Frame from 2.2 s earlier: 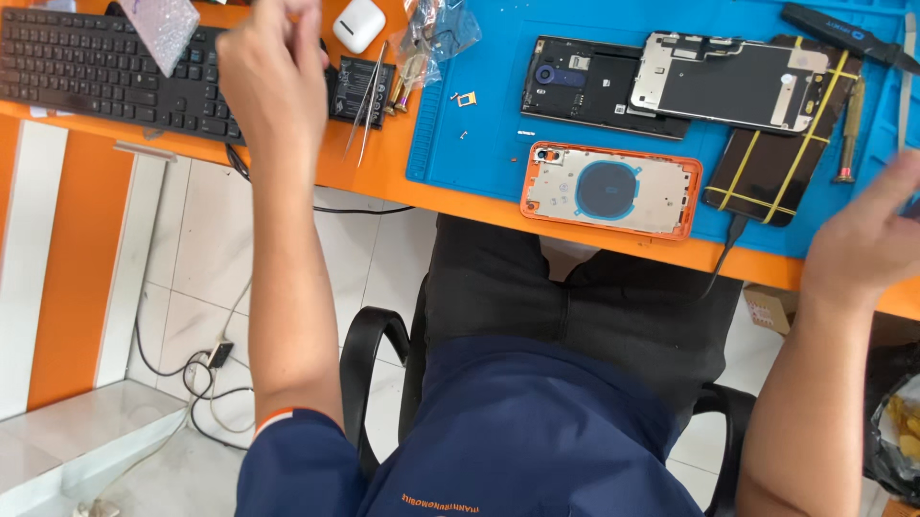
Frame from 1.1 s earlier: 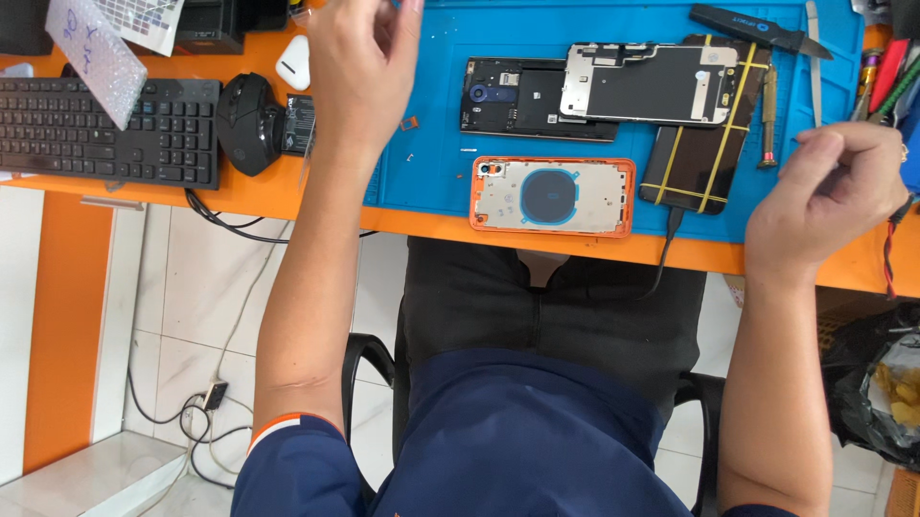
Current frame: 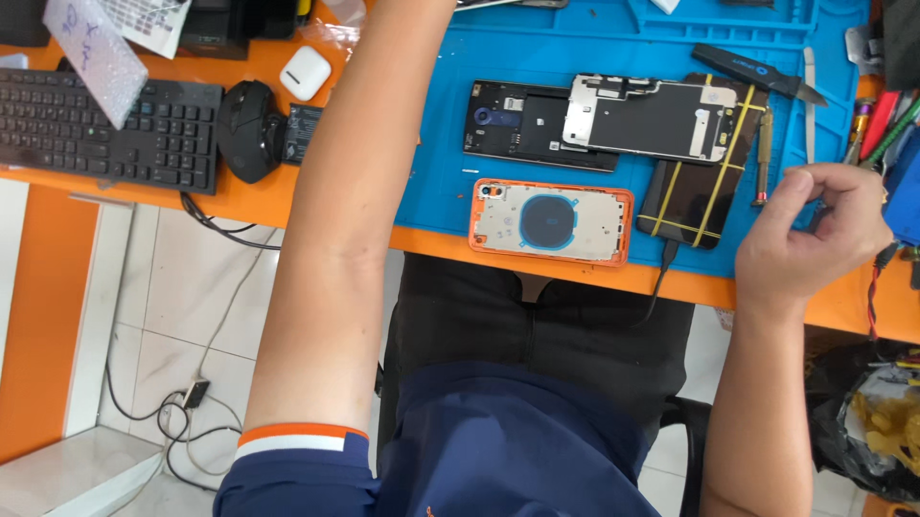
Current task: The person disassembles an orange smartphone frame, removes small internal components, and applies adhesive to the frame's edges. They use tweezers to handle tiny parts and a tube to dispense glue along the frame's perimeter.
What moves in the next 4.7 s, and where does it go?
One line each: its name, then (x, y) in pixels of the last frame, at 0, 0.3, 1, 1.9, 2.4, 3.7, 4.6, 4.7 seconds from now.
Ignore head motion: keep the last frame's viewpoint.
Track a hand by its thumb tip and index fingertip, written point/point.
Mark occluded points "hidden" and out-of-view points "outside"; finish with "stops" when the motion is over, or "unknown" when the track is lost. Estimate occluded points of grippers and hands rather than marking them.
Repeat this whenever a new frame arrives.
white, red and blue glue tube: hidden hidden (388, 327) (297, 277) (309, 266) (403, 151) (428, 194) (428, 193)
small white glue cap: hidden hidden hidden (497, 231) (455, 175) stops
right hand: (810, 173)/(793, 180) (823, 174)/(804, 182) (473, 309)/(478, 361) (489, 225)/(488, 234) unknown

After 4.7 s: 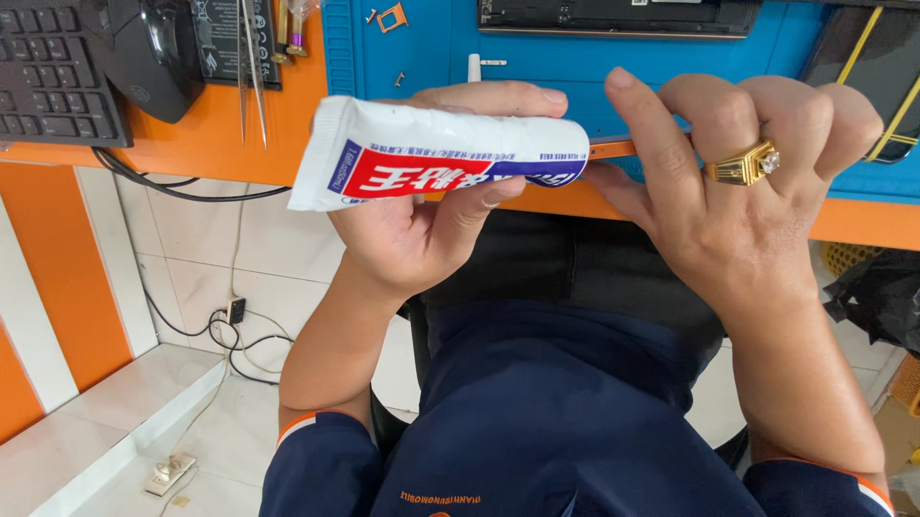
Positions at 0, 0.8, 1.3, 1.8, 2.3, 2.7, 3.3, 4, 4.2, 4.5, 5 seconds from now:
orange smartphone frame: (632, 146) (630, 148) (628, 147) (623, 148) (622, 145) (620, 145) (620, 147) (621, 154) (623, 163) (613, 166) (623, 160)
white, red and blue glue tube: (438, 152) (442, 163) (383, 116) (304, 73) (275, 95) (321, 82) stops
metal tweezers: (250, 65) (250, 65) (250, 65) hidden hidden hidden (231, 96) (371, 98) (439, 257) (498, 284) (437, 218)
tiny orange and silver side button: (493, 62) (493, 62) (493, 62) (493, 62) (493, 62) (493, 62) (493, 62) (499, 56) (584, 136) (629, 152) (621, 154)
left hand: (514, 186)/(524, 114) (512, 188)/(538, 118) (460, 153)/(445, 101) (294, 85)/(304, 35) (268, 81)/(250, 43) (291, 70)/(261, 61) (283, 89)/(246, 67) (416, 93)/(404, 93) (473, 241)/(460, 252) (544, 273)/(531, 288) (488, 226)/(514, 199)
right hand: (570, 178)/(627, 86) (567, 183)/(625, 88) (571, 183)/(627, 90) (579, 179)/(622, 104) (597, 156)/(626, 92) (610, 151)/(635, 88) (602, 153)/(626, 91) (628, 164)/(638, 119) (663, 185)/(639, 128) (673, 177)/(640, 162) (650, 166)/(641, 162)

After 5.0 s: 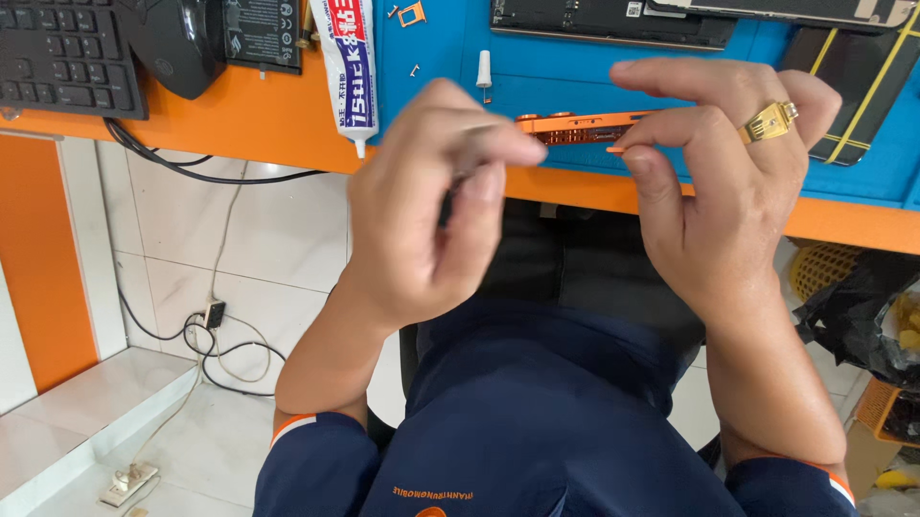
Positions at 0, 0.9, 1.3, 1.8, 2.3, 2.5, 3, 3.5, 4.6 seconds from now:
orange smartphone frame: (625, 125) (623, 131) (601, 133) (591, 130) (590, 131) (593, 133) (631, 122) (629, 121) (622, 143)
metal tweezers: (463, 165) (563, 124) (566, 120) (567, 112) (551, 122) (550, 132) (538, 130) (534, 131) (339, 169)
left hand: (507, 175)/(531, 154) (566, 116)/(559, 123) (569, 118)/(562, 122) (572, 120)/(559, 120) (563, 123)/(564, 120) (561, 129)/(566, 125) (556, 127)/(556, 124) (552, 121)/(557, 118) (373, 176)/(411, 147)
right hand: (645, 142)/(635, 148) (620, 123)/(633, 121) (618, 123)/(615, 121) (614, 116)/(611, 125) (611, 110)/(610, 121) (613, 112)/(616, 126) (604, 120)/(596, 135) (620, 108)/(592, 134) (697, 108)/(697, 68)

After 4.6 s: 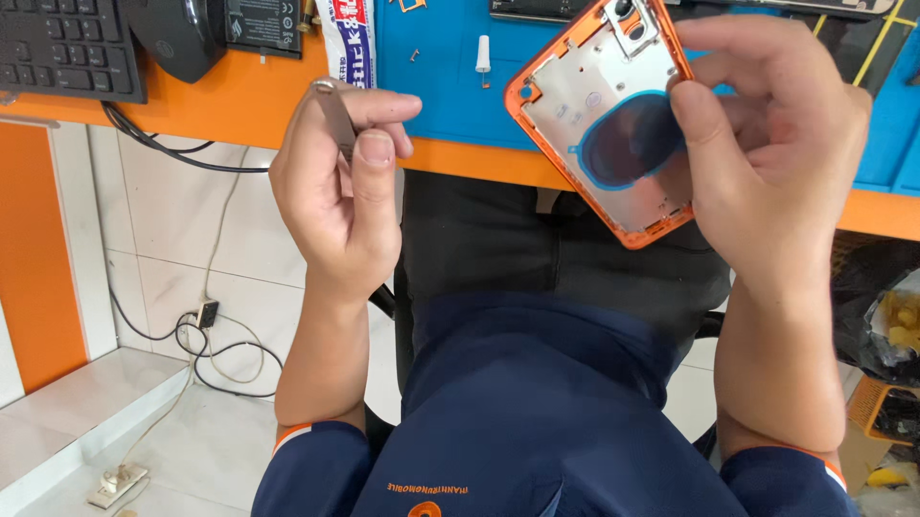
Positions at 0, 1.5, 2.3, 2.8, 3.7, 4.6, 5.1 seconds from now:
orange smartphone frame: (618, 122) (644, 149) (636, 138) (589, 97) (626, 121) (629, 148) (617, 146)
white, red and blue glue tube: (349, 40) (349, 40) (349, 40) (349, 40) (309, 43) (404, 160) (396, 162)
metal tweezers: (339, 126) (426, 115) (268, 73) (294, 59) hidden (322, 56) (322, 56)
left hand: (373, 142)/(410, 119) (455, 113)/(444, 106) (268, 49)/(261, 91) (313, 37)/(287, 65) (275, 18)/outside (469, 180)/(441, 129) (467, 185)/(435, 128)
right hand: (691, 85)/(691, 45) (685, 104)/(695, 69) (683, 104)/(678, 44) (638, 59)/(608, 44) (595, 186)/(623, 37) (612, 194)/(592, 81) (591, 205)/(594, 75)

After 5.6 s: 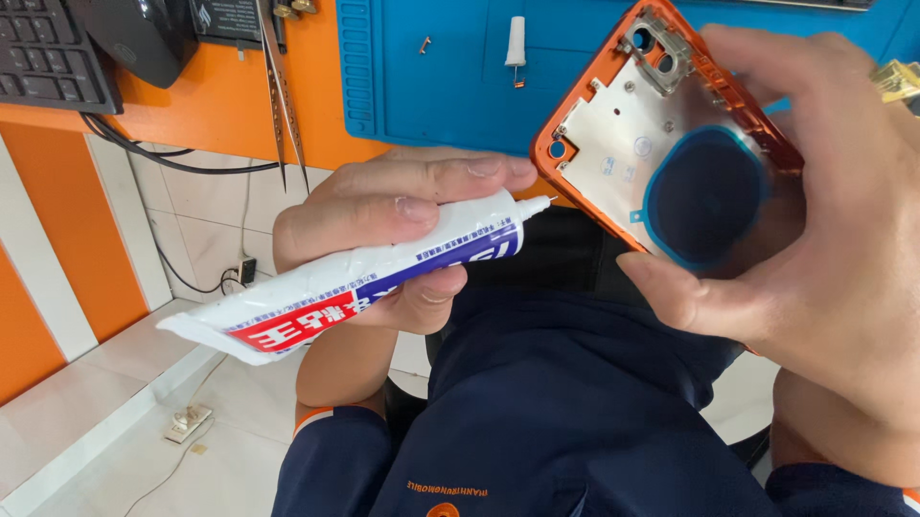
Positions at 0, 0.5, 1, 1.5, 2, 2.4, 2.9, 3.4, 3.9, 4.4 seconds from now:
white, red and blue glue tube: (367, 279) (365, 307) (358, 310) (361, 308) (360, 310) (359, 313) (357, 313) (359, 316) (364, 321) (367, 323)
left hand: (463, 292)/(417, 234) (455, 323)/(420, 257) (454, 330)/(416, 263) (461, 314)/(426, 257) (461, 308)/(422, 256) (466, 311)/(426, 258) (466, 308)/(418, 260) (465, 306)/(421, 255) (460, 308)/(418, 265) (462, 302)/(428, 258)
right hand: (618, 248)/(706, 46) (625, 277)/(704, 52) (612, 271)/(751, 30) (617, 270)/(733, 35) (619, 268)/(733, 33) (615, 262)/(727, 30) (617, 263)/(730, 35) (619, 257)/(734, 28) (616, 260)/(726, 35) (608, 259)/(723, 37)

